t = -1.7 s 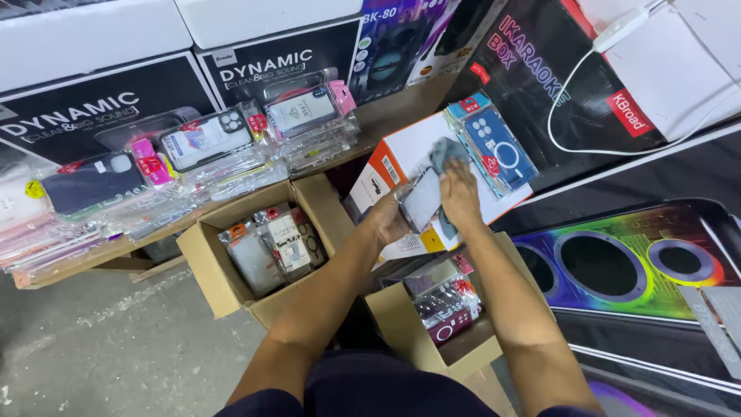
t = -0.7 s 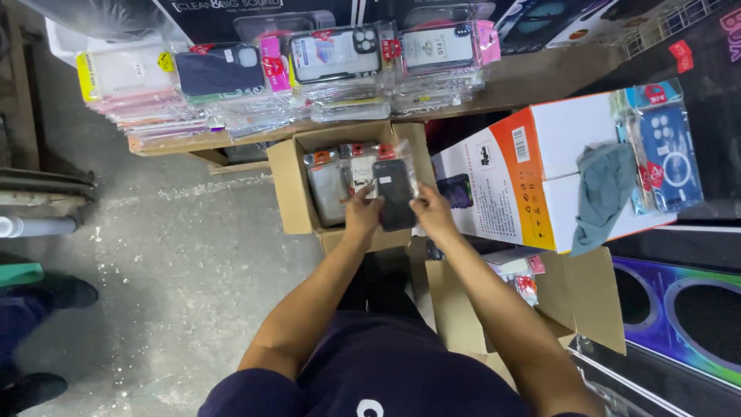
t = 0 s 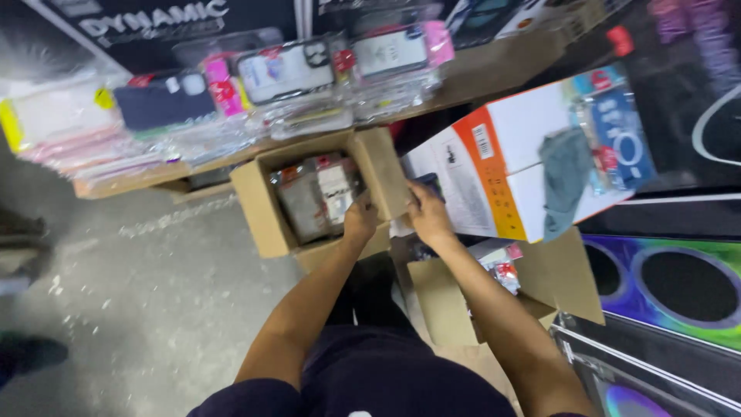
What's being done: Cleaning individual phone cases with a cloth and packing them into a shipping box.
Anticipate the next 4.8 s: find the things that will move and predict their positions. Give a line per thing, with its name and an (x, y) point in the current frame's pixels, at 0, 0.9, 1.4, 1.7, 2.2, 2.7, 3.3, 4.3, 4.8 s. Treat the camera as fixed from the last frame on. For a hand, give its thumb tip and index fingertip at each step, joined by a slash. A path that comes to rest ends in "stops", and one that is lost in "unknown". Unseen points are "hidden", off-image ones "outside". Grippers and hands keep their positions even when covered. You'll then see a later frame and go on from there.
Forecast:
grey-blue cleaning cloth: (565, 174) (565, 174) (582, 176) (542, 140) (546, 103) (579, 187) (606, 161) (548, 127) (573, 137)
navy phone case with white ring: (619, 137) (524, 107) (518, 148) (518, 141) (518, 157) (549, 153) (525, 151) (497, 151) (430, 153)
left hand: (377, 206)/(375, 194) (552, 129)/(528, 112) (505, 147)/(498, 126) (513, 157)/(512, 135) (507, 154)/(505, 136) (527, 152)/(520, 127) (499, 130)/(508, 146) (471, 140)/(478, 149) (411, 169)/(404, 146)
right hand: (408, 203)/(406, 184) (521, 169)/(526, 164) (584, 178)/(589, 159) (523, 176)/(524, 150) (526, 128)/(528, 107) (565, 172)/(564, 163) (584, 168)/(579, 165) (548, 144)/(554, 130) (441, 177)/(441, 160)

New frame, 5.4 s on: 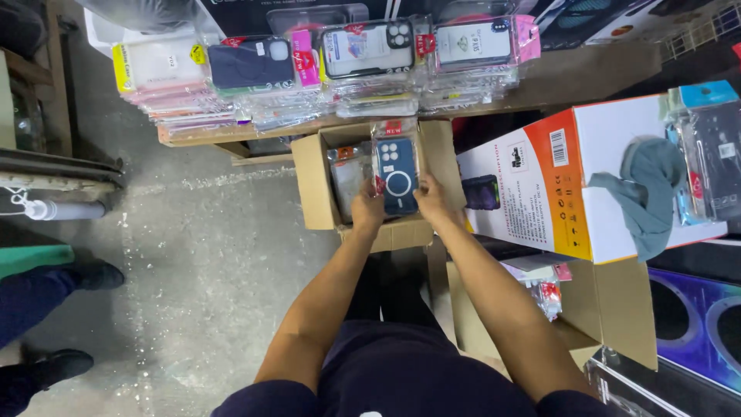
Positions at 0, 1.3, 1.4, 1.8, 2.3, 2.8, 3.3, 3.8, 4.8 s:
grey-blue cleaning cloth: (646, 191) (646, 191) (646, 191) (653, 161) (604, 147) (612, 144) outside (617, 141) (633, 238)
black phone case with blue hang tag: (716, 156) (723, 132) (642, 123) (605, 155) (590, 155) (601, 160) (611, 170) (597, 165) (667, 179)
left hand: (382, 197)/(374, 180) (682, 170)/(642, 150) (675, 166)/(657, 148) (597, 164)/(580, 127) (585, 167)/(584, 150) (597, 169)/(601, 151) (591, 172)/(587, 152) (583, 176)/(582, 158) (627, 177)/(619, 143)
right hand: (416, 189)/(423, 172) (722, 186)/(718, 182) (651, 190)/(647, 191) (656, 192)/(663, 165) (606, 164)/(609, 133) (613, 159)/(624, 128) outside (606, 181)/(603, 157) (698, 202)/(686, 193)

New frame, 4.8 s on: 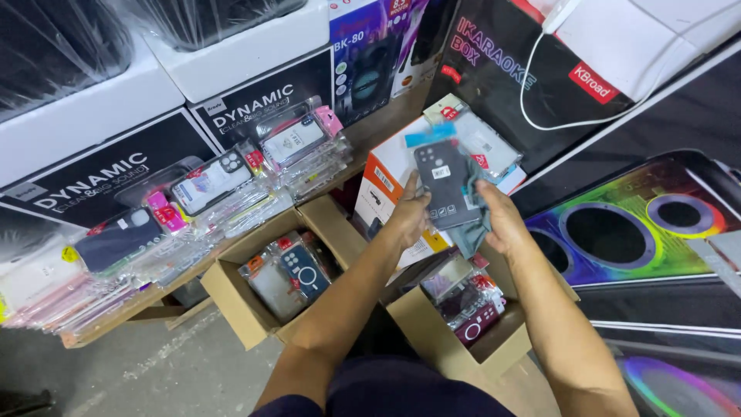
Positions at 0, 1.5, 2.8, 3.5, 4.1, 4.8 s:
grey-blue cleaning cloth: (471, 226) (454, 172) (461, 193) (461, 193) (461, 193) (414, 194)
black phone case with blue hang tag: (443, 182) (396, 193) (267, 294) (259, 290) stops
clear phone case with red label: (487, 142) (487, 142) (487, 142) (465, 131) (454, 139) (413, 174)
left hand: (430, 191)/(417, 171) (379, 193)/(376, 181) (276, 313)/(263, 307) (436, 187)/(437, 171) (441, 156)/(429, 158) (412, 193)/(409, 186)
right hand: (481, 183)/(477, 180) (452, 190)/(455, 173) (310, 307)/(313, 286) (478, 161)/(487, 139) (475, 157)/(474, 165) (424, 214)/(415, 197)

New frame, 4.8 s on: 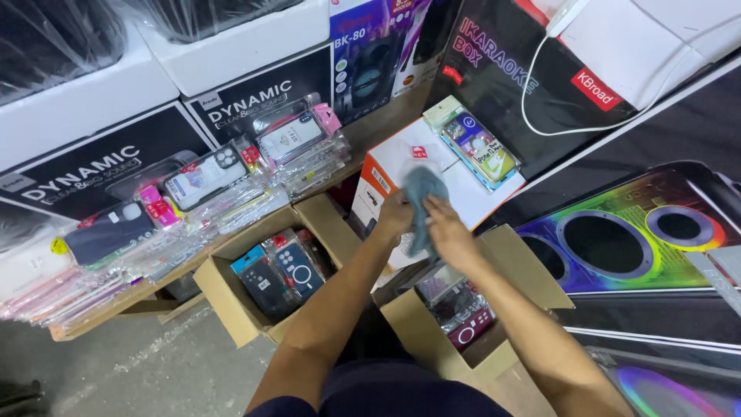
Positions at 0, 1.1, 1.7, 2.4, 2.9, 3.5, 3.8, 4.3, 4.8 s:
grey-blue cleaning cloth: (423, 199) (458, 240) (411, 182) (449, 170) (458, 211) (458, 211) (458, 211) (457, 183) (507, 225)
clear phone case with red label: (421, 180) (439, 194) (415, 187) (407, 190) (346, 203) (270, 287) (251, 299) (264, 269) (264, 269)
purple and green printed phone case: (477, 146) (477, 146) (477, 146) (477, 146) (477, 146) (477, 146) (477, 146) (477, 146) (455, 136)
left hand: (418, 198)/(415, 191) (421, 200)/(404, 179) (397, 194)/(404, 194) (393, 200)/(384, 190) (353, 219)/(361, 210) (274, 311)/(259, 300) (279, 314)/(267, 304) (392, 221)/(390, 205) (488, 188)/(485, 159)
right hand: (431, 220)/(423, 203) (468, 196)/(460, 191) (402, 211)/(399, 194) (455, 191)/(453, 184) (379, 224)/(372, 202) (300, 295)/(303, 279) (309, 302)/(308, 284) (445, 212)/(455, 191) (530, 226)/(522, 209)

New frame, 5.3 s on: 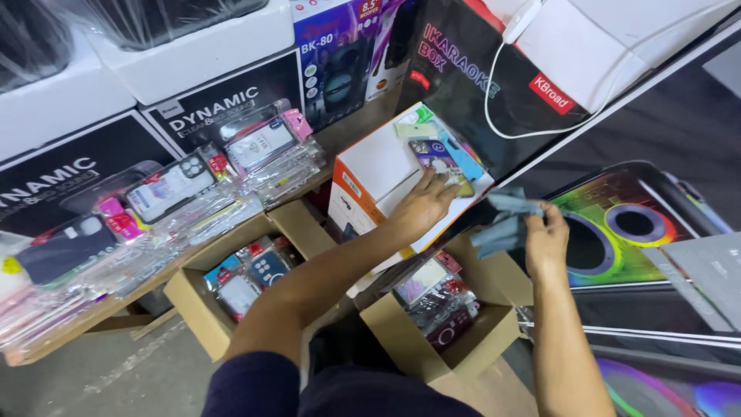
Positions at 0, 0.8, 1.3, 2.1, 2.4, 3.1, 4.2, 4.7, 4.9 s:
grey-blue cleaning cloth: (505, 222) (369, 167) (376, 211) (458, 199) (394, 199) (414, 213) (432, 220) (432, 220) (431, 190)
purple and green printed phone case: (438, 162) (378, 205) (388, 194) (421, 205) (419, 203) (408, 205) (253, 287) (244, 289) (267, 272)
left hand: (450, 204)/(460, 189) (377, 230)/(360, 196) (380, 227)/(367, 199) (418, 243)/(413, 215) (405, 244)/(390, 209) (398, 244)/(381, 206) (252, 321)/(242, 304) (287, 293)/(279, 281) (339, 255)/(337, 236)
right hand: (529, 215)/(526, 205) (376, 188)/(368, 171) (387, 236)/(376, 215) (470, 202)/(471, 186) (405, 208)/(399, 192) (428, 230)/(421, 217) (283, 299)/(281, 277) (315, 268)/(305, 251) (407, 219)/(409, 200)

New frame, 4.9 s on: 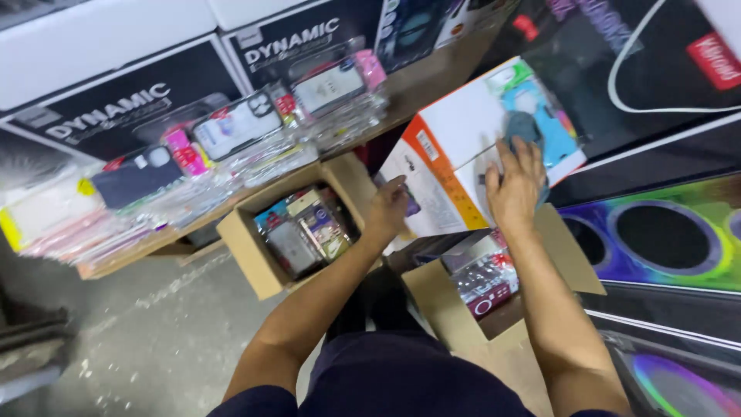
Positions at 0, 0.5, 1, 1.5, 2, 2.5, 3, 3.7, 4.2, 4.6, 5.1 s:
grey-blue cleaning cloth: (523, 136) (584, 166) (584, 163) (483, 87) (493, 130) (547, 182) (487, 137) (480, 134) (541, 105) (547, 153) (547, 153)
light blue rugged phone case: (538, 119) (533, 94) (508, 130) (486, 142) (490, 138) (500, 142) (489, 140) (472, 142) (470, 141) (407, 158) (325, 238)
left hand: (405, 199)/(405, 180) (559, 155)/(558, 125) (488, 170)/(500, 157) (471, 170)/(477, 147) (471, 169)/(477, 154) (502, 192)/(512, 172) (450, 132)/(454, 142) (443, 147)/(438, 151) (436, 145)/(430, 146) (422, 209)/(416, 181) (312, 255)/(297, 245)
right hand: (489, 167)/(496, 145) (600, 186)/(598, 170) (599, 179)/(599, 159) (482, 122)/(478, 102) (486, 172)/(485, 149) (559, 187)/(556, 174) (505, 163)/(495, 159) (475, 172)/(477, 148) (533, 135)/(537, 117) (407, 177)/(412, 170) (338, 239)/(342, 230)

